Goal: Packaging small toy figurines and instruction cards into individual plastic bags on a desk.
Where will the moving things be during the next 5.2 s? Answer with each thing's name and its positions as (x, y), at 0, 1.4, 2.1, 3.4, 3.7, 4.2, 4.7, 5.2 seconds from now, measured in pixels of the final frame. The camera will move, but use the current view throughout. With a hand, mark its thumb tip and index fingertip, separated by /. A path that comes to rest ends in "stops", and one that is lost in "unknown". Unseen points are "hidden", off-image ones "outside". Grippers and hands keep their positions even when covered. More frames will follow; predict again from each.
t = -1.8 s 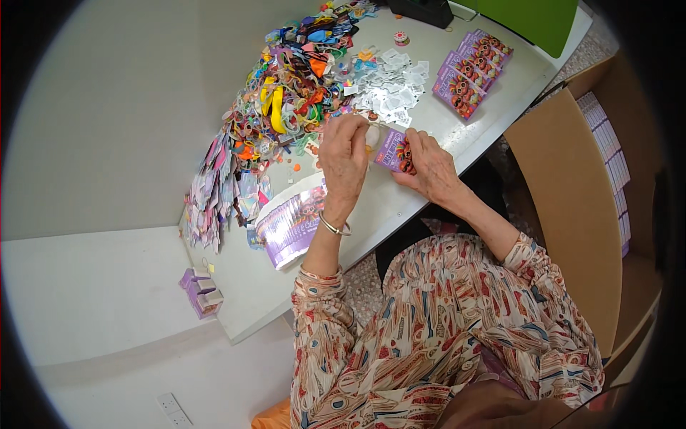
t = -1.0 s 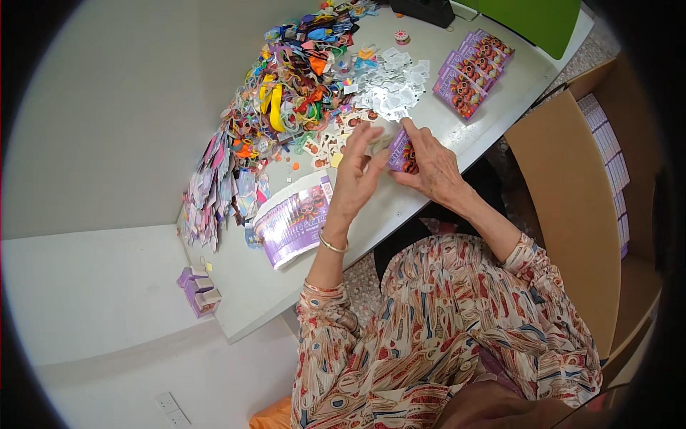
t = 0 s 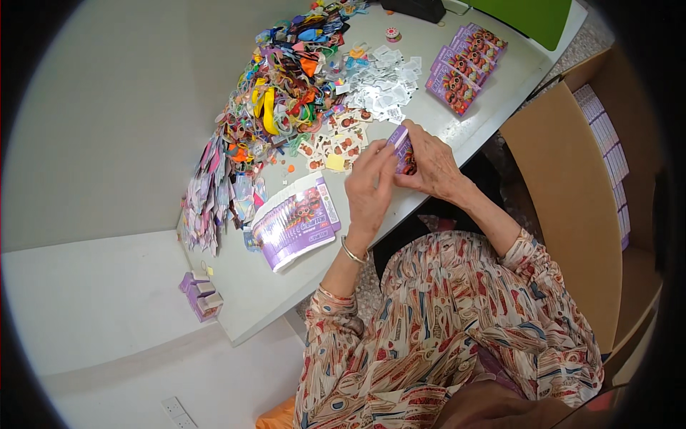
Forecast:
purple printed toy box: (404, 151) (405, 158) (406, 153) (448, 114) (448, 114) (448, 114) hidden hidden
purple printed toy box: (472, 55) (472, 55) (472, 55) (472, 55) (472, 50) (442, 76) (429, 105) (431, 114)
left hand: (391, 158)/(388, 140) (389, 142)/(387, 135) (389, 157)/(386, 143) (444, 154)/(428, 120) (447, 149)/(432, 118) (408, 73)/(403, 57) (399, 92)/(394, 74) (402, 103)/(402, 83)
right hand: (396, 171)/(406, 122) (401, 179)/(406, 128) (401, 174)/(402, 123) (466, 60)/(484, 49) (470, 55)/(481, 48) (457, 74)/(457, 58) (443, 93)/(435, 78) (445, 102)/(436, 84)

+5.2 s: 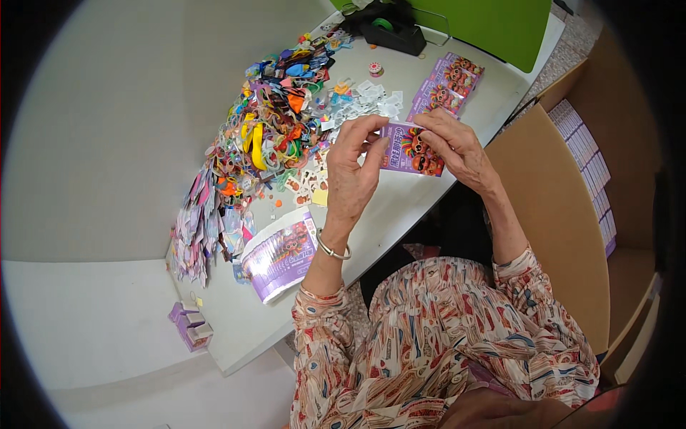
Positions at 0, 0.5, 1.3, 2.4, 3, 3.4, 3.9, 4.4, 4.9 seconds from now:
purple printed toy box: hidden hidden hidden (410, 147) (420, 148) (420, 143) stops
purple printed toy box: (412, 149) (414, 153) (414, 151) (419, 135) (427, 130) (427, 124) stops
purple printed toy box: (453, 77) (453, 77) (453, 77) (453, 77) (453, 77) (442, 82) (438, 87) stops
purple printed toy box: (463, 65) (463, 65) (463, 65) (463, 65) (458, 65) (439, 72) (438, 77) stops
left hand: (385, 140)/(384, 120) (385, 146)/(385, 128) (390, 144)/(387, 123) (425, 183)/(421, 166) (426, 170)/(416, 161) (428, 161)/(414, 156) (430, 154)/(414, 152) stops
right hand: (425, 136)/(416, 119) (426, 141)/(417, 124) (424, 140)/(419, 125) (427, 138)/(430, 127) (464, 61)/(477, 67) (441, 74)/(453, 74) (440, 81)/(441, 78) (435, 115)/(442, 80) (436, 119)/(444, 78)

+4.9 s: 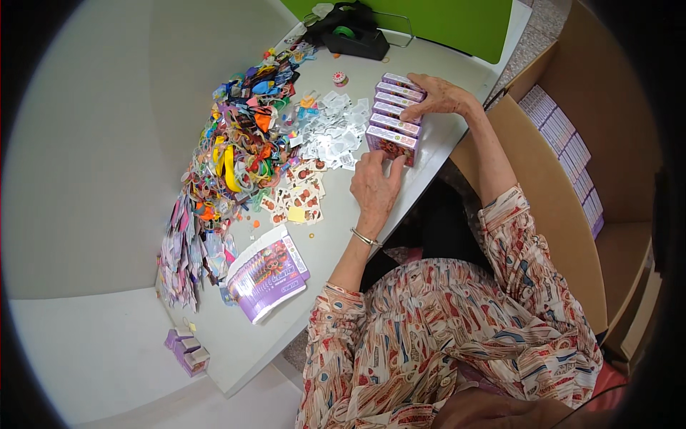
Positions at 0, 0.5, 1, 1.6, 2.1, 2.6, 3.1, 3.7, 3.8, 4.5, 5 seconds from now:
purple printed toy box: (391, 145) (395, 137) (409, 118) (394, 131) stops
purple printed toy box: (397, 113) (399, 106) (416, 93) (406, 97) stops
purple printed toy box: (398, 102) (401, 94) (420, 81) (409, 84) stops
purple printed toy box: (394, 125) (397, 118) (416, 101) (402, 110) stops
purple printed toy box: (400, 91) (403, 85) (424, 73) (415, 74) stops
purple printed toy box: (402, 82) (407, 76) (432, 62) (422, 65) stops
purple printed toy box: (271, 277) (271, 277) (271, 277) (270, 276) (304, 237) (332, 223) (346, 236) (357, 235) (357, 232) (363, 230) (366, 232)
left hand: (401, 158)/(386, 159) (405, 150)/(388, 150) (411, 140)/(392, 134) (297, 271)/(274, 241) (307, 209)/(298, 215) (327, 224)/(304, 207) (341, 233)/(331, 214) (356, 250)/(340, 215) (356, 244)/(338, 211) (338, 218)/(340, 210) (350, 235)/(346, 215)
right hand: (403, 123)/(409, 80) (406, 110)/(414, 70) (424, 75)/(438, 57) (357, 213)/(349, 181) (316, 260)/(317, 197) (339, 241)/(350, 192) (348, 250)/(354, 210) (360, 257)/(356, 216) (360, 254)/(358, 214) (366, 251)/(365, 211) (369, 250)/(368, 213)

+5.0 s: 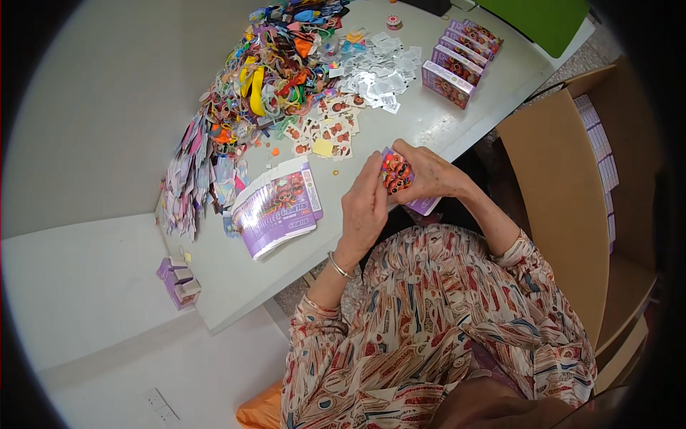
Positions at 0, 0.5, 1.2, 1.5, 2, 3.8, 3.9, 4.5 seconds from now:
purple printed toy box: (403, 178) (404, 172) (400, 142) (384, 147) (381, 149) stops
small pastel picture card: hidden hidden hidden (228, 162) (239, 176) stops
small cartoon sticker: hidden hidden hidden hidden hidden (285, 131) (284, 130) (309, 120)
left hand: (378, 180)/(378, 157) (367, 160)/(369, 148) (300, 152)/(293, 149) (237, 164)/(225, 175) (221, 160)/(219, 167) (287, 129)/(279, 129) (283, 130)/(277, 128) (298, 114)/(298, 108)
right hand: (395, 199)/(401, 161) (417, 187)/(404, 127) (403, 163)/(409, 116) (395, 172)/(394, 125) (394, 172)/(393, 125) (391, 174)/(392, 130) stops

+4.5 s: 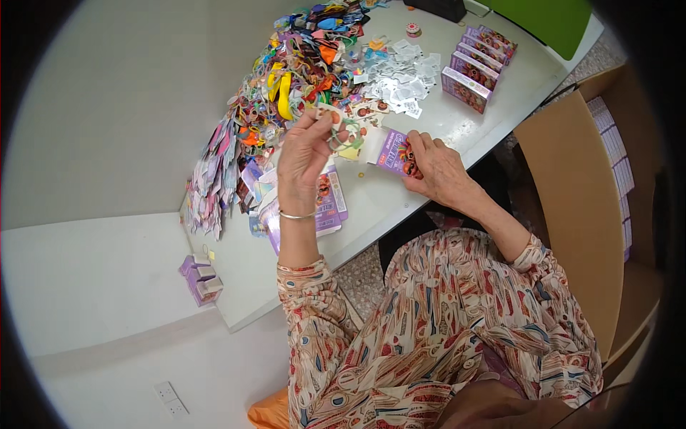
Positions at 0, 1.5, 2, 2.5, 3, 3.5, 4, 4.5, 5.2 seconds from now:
purple printed toy box: (402, 154) (416, 154) (467, 131) (468, 130) (468, 131) (468, 132) (466, 131) (452, 138) (428, 144)
left hand: (326, 118)/(326, 113) (391, 142)/(391, 137) (412, 116)/(408, 109) (408, 108)/(407, 103) (410, 112)/(409, 110) (402, 109)/(400, 106) (408, 117)/(410, 116) (435, 127)/(433, 125) (404, 131)/(407, 122)
right hand: (411, 179)/(414, 139) (421, 178)/(425, 134) (466, 152)/(481, 115) (469, 152)/(487, 117) unknown

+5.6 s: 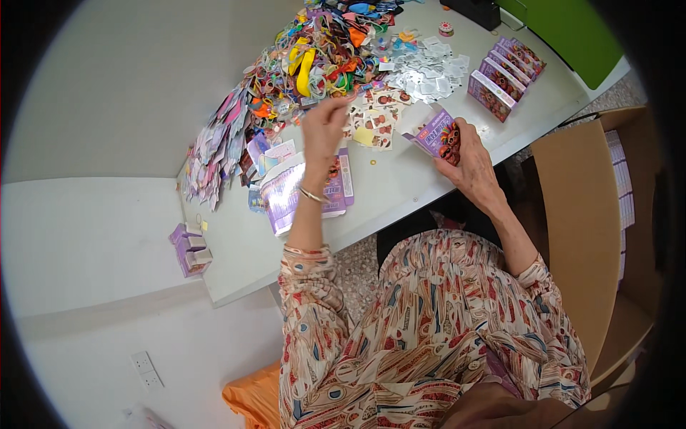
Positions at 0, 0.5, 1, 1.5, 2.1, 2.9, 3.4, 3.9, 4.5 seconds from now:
purple printed toy box: (441, 138) (430, 138) (433, 132) (437, 138) (438, 143) (449, 145) (438, 143) (438, 144) (456, 151)
left hand: (349, 112)/(350, 105) (337, 119)/(335, 115) (395, 129)/(388, 117) (421, 142)/(410, 119) (428, 149)/(423, 120) (443, 146)/(452, 119) (436, 136)/(434, 119) (429, 135)/(434, 116) (443, 155)/(450, 123)
right hand: (442, 161)/(457, 120) (435, 161)/(448, 119) (432, 158)/(451, 119) (433, 158)/(452, 106) (435, 164)/(444, 110) (431, 160)/(448, 112) (431, 162)/(445, 115) (431, 162)/(443, 117) (444, 159)/(455, 108)

